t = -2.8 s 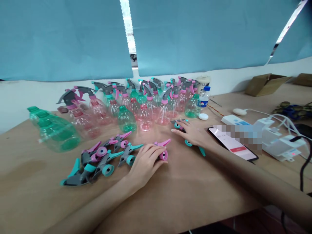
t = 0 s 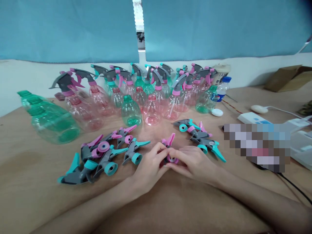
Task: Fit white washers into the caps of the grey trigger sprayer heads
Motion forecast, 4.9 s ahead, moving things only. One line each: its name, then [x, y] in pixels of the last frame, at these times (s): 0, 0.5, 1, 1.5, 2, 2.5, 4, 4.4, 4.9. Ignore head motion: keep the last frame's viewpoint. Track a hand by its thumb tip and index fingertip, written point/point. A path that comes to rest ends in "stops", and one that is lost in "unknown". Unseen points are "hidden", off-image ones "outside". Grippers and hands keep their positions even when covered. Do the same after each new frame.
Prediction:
grey sprayer head with pink cap: [168, 153] [168, 154] [168, 153] [162, 153] [160, 151] [162, 152] [166, 153] [164, 151] [164, 151]
small white washer: [172, 158] [172, 159] [171, 155] [167, 153] [165, 152] [166, 152] [176, 143] [175, 148] [175, 146]
left hand: [170, 163]/[174, 159] [173, 164]/[177, 158] [173, 161]/[175, 152] [162, 157]/[167, 151] [164, 154]/[165, 149] [165, 155]/[168, 149] [173, 159]/[171, 153] [172, 157]/[169, 149] [173, 157]/[169, 150]
right hand: [169, 165]/[170, 160] [170, 166]/[177, 164] [171, 164]/[173, 155] [167, 163]/[166, 153] [166, 165]/[162, 150] [169, 164]/[166, 152] [184, 144]/[180, 145] [178, 149]/[174, 151] [177, 147]/[175, 146]

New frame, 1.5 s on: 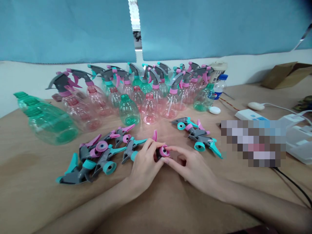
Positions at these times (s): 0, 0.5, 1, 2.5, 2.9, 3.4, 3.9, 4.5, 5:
grey sprayer head with pink cap: [160, 151] [159, 150] [160, 150] [164, 151] [162, 149] [162, 149] [165, 150] [168, 154] [169, 154]
small white washer: [165, 151] [163, 150] [164, 151] [174, 141] [173, 146] [173, 144] [173, 154] [170, 159] [170, 159]
left hand: [160, 155]/[166, 149] [163, 152]/[163, 147] [164, 153]/[166, 147] [171, 157]/[169, 151] [170, 155]/[167, 148] [171, 155]/[167, 148] [172, 156]/[171, 148] [175, 162]/[174, 153] [173, 162]/[175, 154]
right hand: [165, 161]/[164, 151] [164, 163]/[161, 149] [167, 162]/[164, 150] [181, 142]/[178, 143] [176, 148]/[173, 149] [175, 146]/[173, 144] [175, 151]/[171, 156] [174, 156]/[166, 160] [172, 159]/[166, 162]

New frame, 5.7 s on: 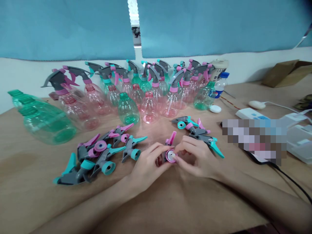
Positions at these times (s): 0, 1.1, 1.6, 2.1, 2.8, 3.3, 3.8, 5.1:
grey sprayer head with pink cap: [168, 153] [166, 149] [166, 150] [164, 149] [166, 152] [121, 155] [112, 151] [113, 148]
grey sprayer head with teal cap: [182, 122] [182, 122] [182, 122] [182, 122] [182, 122] [182, 122] [182, 122] [170, 144]
small white washer: [171, 156] [169, 154] [169, 153] [169, 153] [169, 154] [120, 157] hidden hidden
left hand: [173, 160]/[174, 151] [166, 156]/[174, 145] [168, 157]/[175, 144] [165, 155]/[170, 140] [172, 160]/[169, 146] [120, 162]/[122, 149] [123, 169]/[129, 161] [175, 160]/[182, 147]
right hand: [177, 157]/[175, 157] [174, 156]/[170, 152] [173, 154]/[170, 155] [172, 155]/[170, 155] [180, 146]/[181, 141] [174, 152]/[176, 153] [175, 165]/[173, 166] [195, 150]/[191, 136]

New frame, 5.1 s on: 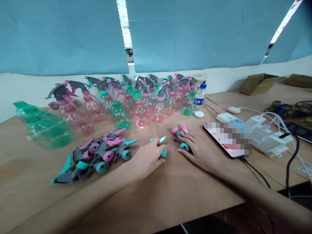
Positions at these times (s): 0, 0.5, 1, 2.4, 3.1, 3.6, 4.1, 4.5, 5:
grey sprayer head with teal cap: [160, 147] [154, 159] [153, 156] [151, 156] [153, 158] [154, 159] [153, 157] [153, 158] [151, 155]
small white washer: hidden [155, 160] [153, 156] [151, 155] [152, 157] [154, 158] [154, 155] [158, 145] [159, 142]
left hand: [162, 160]/[169, 148] [155, 164]/[158, 155] [155, 161]/[157, 152] [154, 161]/[156, 147] [155, 162]/[158, 150] [154, 165]/[161, 155] [155, 162]/[158, 151] [157, 162]/[158, 152] [156, 160]/[155, 149]
right hand: [180, 150]/[177, 138] [161, 141]/[163, 139] [154, 153]/[156, 145] [150, 161]/[151, 154] [152, 163]/[152, 155] [153, 163]/[153, 160] [152, 160]/[161, 165] [158, 149]/[159, 153] [161, 145]/[157, 140]

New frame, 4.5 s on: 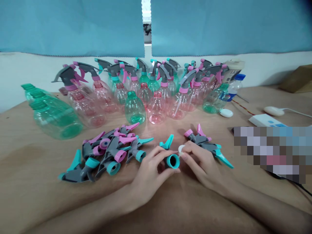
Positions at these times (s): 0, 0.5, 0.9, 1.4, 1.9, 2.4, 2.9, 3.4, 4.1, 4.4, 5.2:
small white washer: [181, 149] [183, 145] [180, 155] [173, 160] [174, 162] [174, 162] [173, 163] [173, 161] stops
left hand: [179, 169]/[179, 156] [177, 166]/[175, 152] [179, 169]/[175, 155] [179, 169]/[175, 154] [179, 170]/[176, 155] [176, 169]/[176, 156] [173, 170]/[175, 157] [173, 170]/[177, 156] [170, 167]/[178, 155] [170, 166]/[178, 155] [175, 166]/[177, 155]
right hand: [182, 154]/[182, 159] [184, 149]/[180, 142] [186, 157]/[175, 157] [180, 161]/[175, 162] [184, 159]/[173, 158] [181, 166]/[176, 163] [180, 164]/[175, 162] [181, 164]/[176, 161] [178, 164]/[175, 161] stops

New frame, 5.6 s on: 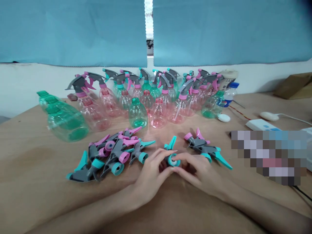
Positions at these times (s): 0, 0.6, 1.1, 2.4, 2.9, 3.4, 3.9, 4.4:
grey sprayer head with teal cap: [171, 159] [172, 159] [173, 157] [122, 133] stops
left hand: [175, 167]/[179, 155] [179, 169]/[177, 154] [179, 167]/[173, 149] [165, 163]/[170, 162] [165, 161]/[167, 160] [168, 161]/[167, 158] stops
right hand: [175, 169]/[173, 164] [174, 173]/[172, 163] [178, 165]/[171, 161] [140, 162]/[138, 161] [154, 201]/[147, 192] [162, 190]/[156, 178] [163, 184]/[157, 174] [161, 190]/[156, 178]

